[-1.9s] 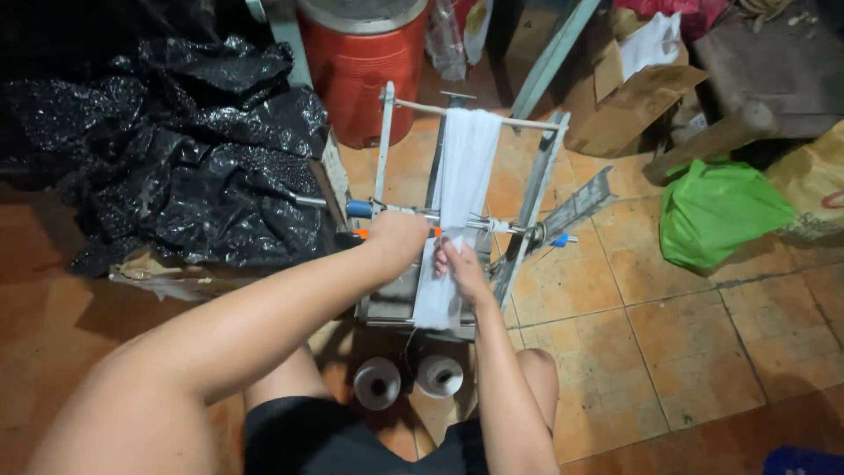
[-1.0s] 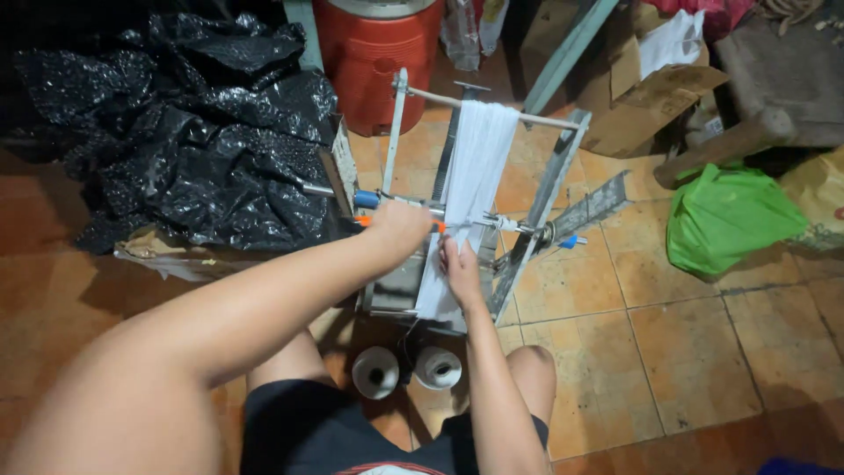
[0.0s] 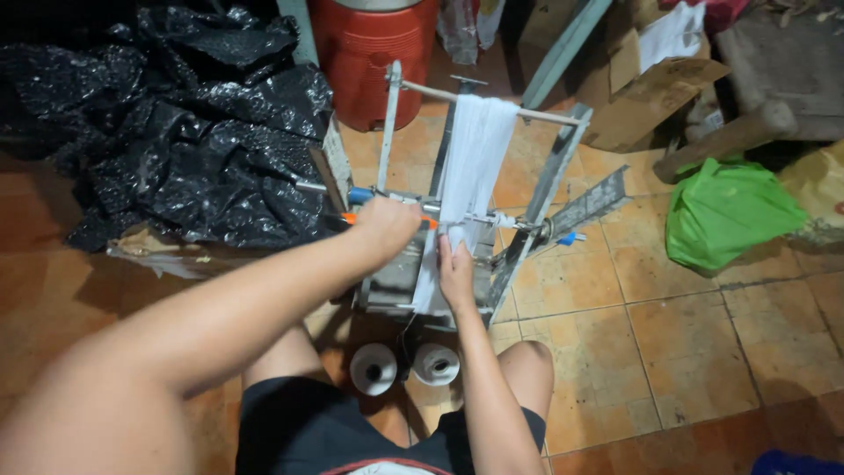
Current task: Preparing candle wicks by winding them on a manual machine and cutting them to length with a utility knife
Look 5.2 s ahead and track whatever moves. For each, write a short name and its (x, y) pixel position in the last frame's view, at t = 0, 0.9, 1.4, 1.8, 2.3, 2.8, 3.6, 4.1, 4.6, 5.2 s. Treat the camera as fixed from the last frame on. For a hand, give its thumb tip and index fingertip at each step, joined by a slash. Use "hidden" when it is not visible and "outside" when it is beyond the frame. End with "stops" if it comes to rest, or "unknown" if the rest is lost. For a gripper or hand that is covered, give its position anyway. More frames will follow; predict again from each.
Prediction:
orange and black utility knife: (388, 220) (397, 223) (378, 224) (377, 223) (388, 226) (375, 223) (394, 220) (373, 220) (384, 222) (363, 222)
left hand: (406, 214)/(408, 223) (413, 213)/(417, 222) (397, 214)/(401, 224) (396, 215)/(398, 223) (405, 216)/(407, 224) (393, 213)/(393, 223) (409, 214)/(409, 226) (389, 211)/(390, 220) (399, 215)/(399, 226) (380, 214)/(379, 224)
right hand: (446, 239)/(442, 246) (441, 236)/(438, 241) (436, 243)/(434, 249) (434, 244)/(435, 253) (435, 243)/(434, 238) (437, 244)/(436, 238) (440, 246)/(436, 244) (435, 247)/(433, 246) (432, 246)/(429, 239) (426, 248)/(423, 257)

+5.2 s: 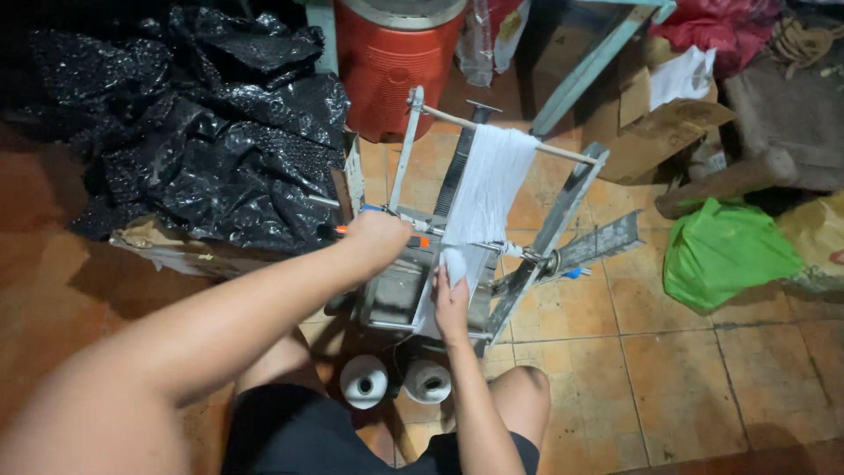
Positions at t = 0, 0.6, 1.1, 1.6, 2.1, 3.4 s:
orange and black utility knife: (380, 236) (386, 233) (358, 240) (331, 383) (377, 303) (370, 322)
bundle of white wick strings: (475, 222) (472, 223) (465, 237) (464, 249) (460, 260) (546, 308)
left hand: (397, 229)/(396, 239) (405, 227)/(403, 235) (376, 239)/(371, 246) (341, 397)/(327, 398) (398, 312)/(377, 277) (487, 368)/(482, 347)
right hand: (440, 267)/(435, 276) (436, 292)/(432, 295) (456, 301)/(446, 310) (437, 369)/(439, 388) (428, 399)/(432, 417) (646, 285)/(584, 287)

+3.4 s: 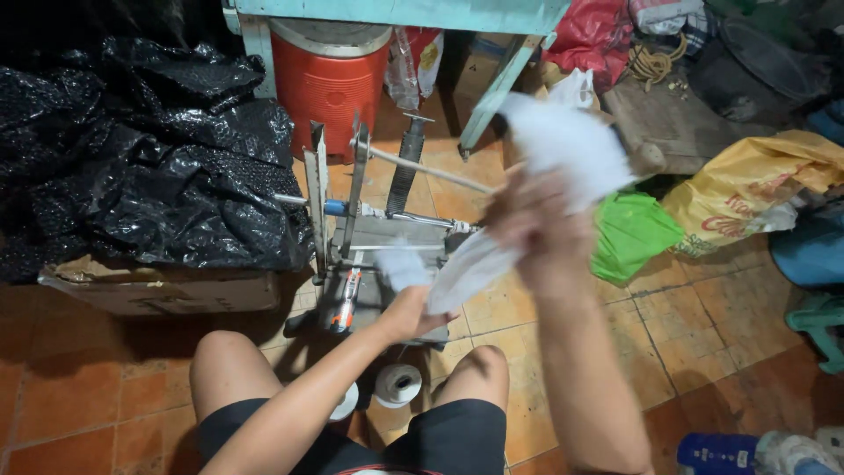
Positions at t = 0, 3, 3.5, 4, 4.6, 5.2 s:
bundle of white wick strings: (494, 237) (596, 219) (581, 240) (564, 257) (445, 339) (579, 277)
left hand: (455, 316)/(448, 303) (433, 349)/(435, 333) (354, 353)/(366, 341) (349, 357)/(358, 354) (370, 361)/(366, 369) (340, 363)/(340, 366)
right hand: (551, 171)/(516, 184) (789, 96)/(795, 134) unknown

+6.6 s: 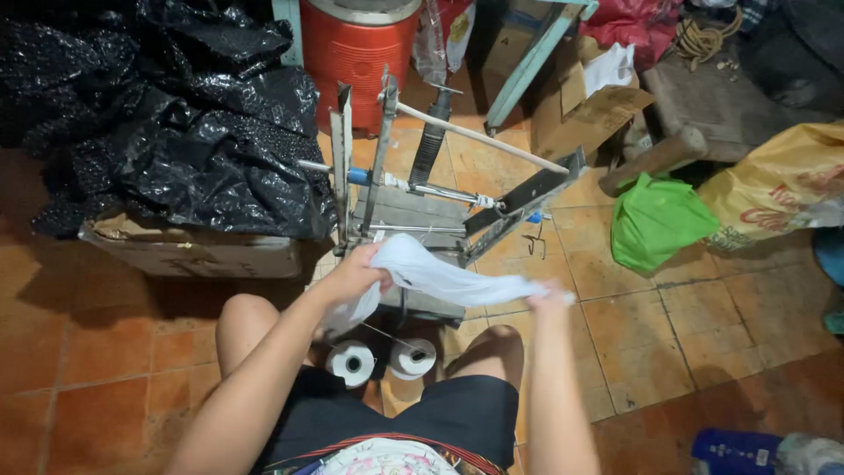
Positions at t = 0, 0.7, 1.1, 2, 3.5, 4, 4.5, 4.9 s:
orange and black utility knife: (369, 265) (369, 265) (369, 265) (369, 265) (369, 265) (369, 265) (371, 242) (368, 313)
bundle of white wick strings: (429, 273) (443, 267) (456, 234) (462, 228) (469, 291) (501, 279) (474, 275) (486, 261)
left hand: (390, 286)/(401, 272) (442, 268)/(454, 263) (454, 241)/(467, 216) (472, 245)/(467, 208) (467, 253)/(475, 285) (399, 299)/(391, 316) (380, 268)/(369, 246) (389, 320)/(387, 304)
right hand: (532, 274)/(542, 283) (438, 283)/(461, 214) (475, 230)/(481, 167) (470, 228)/(466, 155) (483, 273)/(473, 285) (541, 255)/(532, 268) (506, 251)/(503, 263) (520, 239)/(517, 248)

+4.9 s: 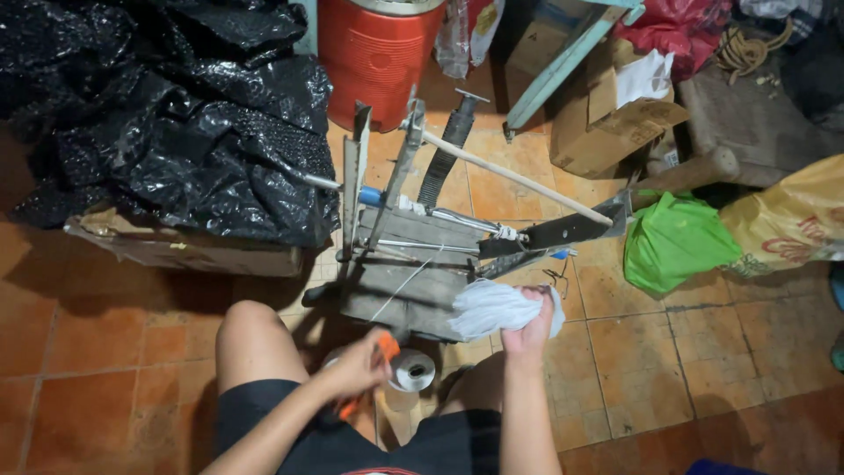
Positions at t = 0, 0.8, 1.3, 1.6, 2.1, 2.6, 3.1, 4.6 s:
orange and black utility knife: (369, 369) (444, 423) (423, 426) (416, 413) (384, 396) (365, 300) (381, 290) (381, 290)
bundle of white wick strings: (504, 309) (514, 367) (460, 396) (469, 382) (479, 368) (505, 355) (521, 349) (496, 345)
left hand: (392, 369)/(390, 348) (462, 399)/(480, 348) (454, 388)/(467, 337) (447, 385)/(461, 331) (409, 383)/(429, 332) (378, 311)/(369, 299) (501, 339)/(495, 331) (486, 395)/(485, 363)
right hand: (543, 289)/(540, 300) (536, 344)/(535, 347) (467, 370)/(466, 388) (471, 367)/(467, 383) (476, 364)/(470, 362) (475, 337)/(482, 314) (530, 325)/(518, 297) (517, 300)/(508, 303)

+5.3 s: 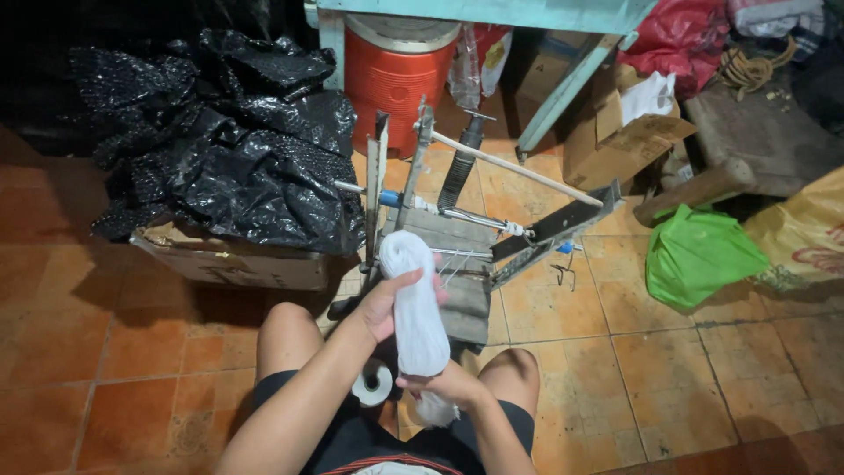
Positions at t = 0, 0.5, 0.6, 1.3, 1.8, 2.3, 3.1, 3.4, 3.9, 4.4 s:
bundle of white wick strings: (418, 317) (469, 295) (480, 293) (488, 347) (480, 330) (452, 308) (454, 336) (460, 341) (465, 329) (469, 351)
left hand: (423, 274)/(442, 260) (495, 332)/(493, 306) (507, 332)/(503, 308) (428, 371)/(436, 355) (443, 278)/(443, 275) (427, 295)/(424, 303) (427, 296)/(423, 281) (420, 296)/(419, 284) (416, 296)/(419, 284) (402, 300)/(396, 289)
right hand: (397, 383)/(406, 383) (452, 350)/(457, 295) (449, 341)/(456, 294) (512, 311)/(512, 325) (500, 306)/(498, 306) (453, 280)/(447, 283) (462, 312)/(460, 319) (470, 317)/(468, 324) (466, 310)/(463, 313) (471, 329)/(467, 334)

